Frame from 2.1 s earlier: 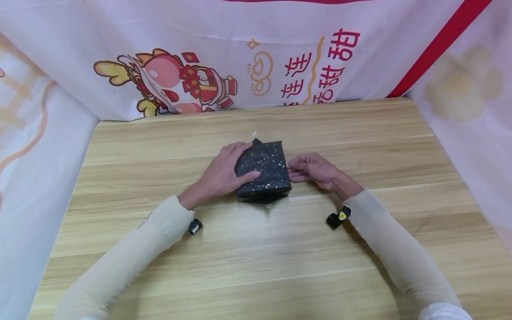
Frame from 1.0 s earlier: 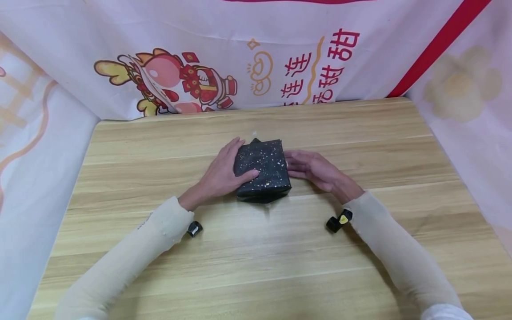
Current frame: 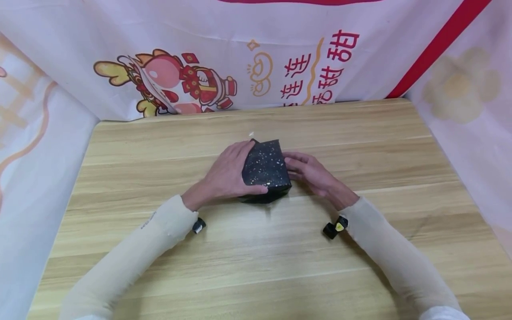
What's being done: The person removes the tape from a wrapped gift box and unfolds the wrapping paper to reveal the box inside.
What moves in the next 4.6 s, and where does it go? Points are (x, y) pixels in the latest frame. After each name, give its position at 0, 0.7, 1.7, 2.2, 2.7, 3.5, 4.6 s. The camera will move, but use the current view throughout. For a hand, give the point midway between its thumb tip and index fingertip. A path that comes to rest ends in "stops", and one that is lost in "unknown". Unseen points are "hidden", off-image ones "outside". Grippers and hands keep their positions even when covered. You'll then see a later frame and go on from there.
left hand: (256, 164) (239, 158) (236, 161) (231, 171) (228, 181) (228, 189) (228, 193)
right hand: (280, 156) (287, 153) (285, 159) (288, 171) (283, 174) (286, 177) (287, 191)

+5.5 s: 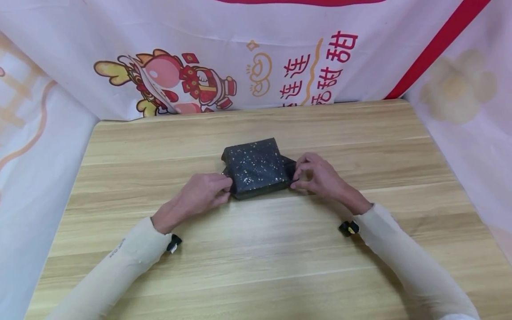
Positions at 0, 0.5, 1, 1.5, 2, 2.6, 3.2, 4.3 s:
left hand: (224, 193) (223, 193) (225, 194) (229, 195) (230, 192) (227, 195) (231, 183) (230, 155)
right hand: (290, 185) (290, 186) (290, 186) (289, 186) (288, 186) (287, 187) (283, 174) (277, 155)

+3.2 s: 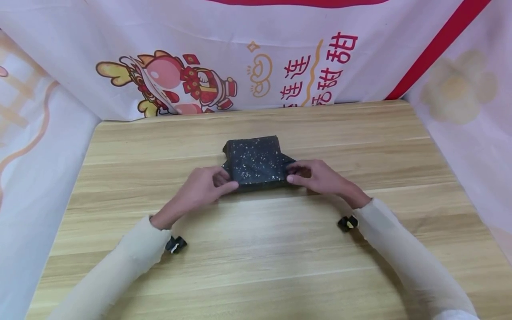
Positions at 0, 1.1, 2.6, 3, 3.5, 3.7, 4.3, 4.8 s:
black speckled wrapping paper: (256, 163) (254, 160) (256, 188) (257, 194) (259, 197) (259, 196) stops
left hand: (231, 184) (230, 156) (230, 186) (237, 210) (229, 213) (225, 208) (231, 168) (232, 167)
right hand: (283, 174) (276, 155) (283, 175) (280, 179) (285, 191) (286, 190) (278, 165) (274, 165)

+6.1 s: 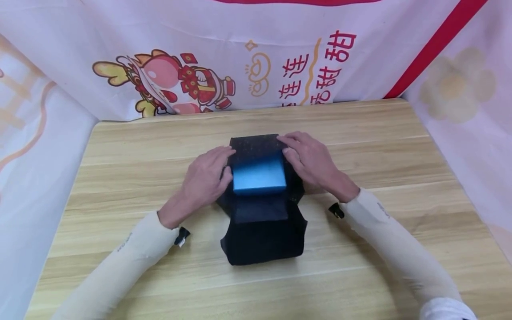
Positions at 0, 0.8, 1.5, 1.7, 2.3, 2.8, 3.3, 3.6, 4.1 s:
left hand: (229, 158) (216, 125) (220, 124) (225, 134) (220, 131) (214, 128) (218, 129) (228, 140) (227, 155)
right hand: (277, 142) (287, 129) (272, 137) (277, 140) (287, 132) (289, 127) (286, 127) (281, 138) (279, 157)

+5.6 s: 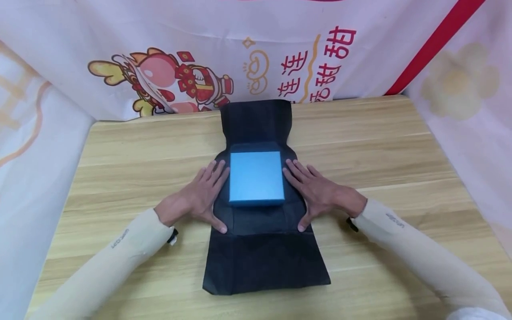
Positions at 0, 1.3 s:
right hand: (286, 197) (282, 170)

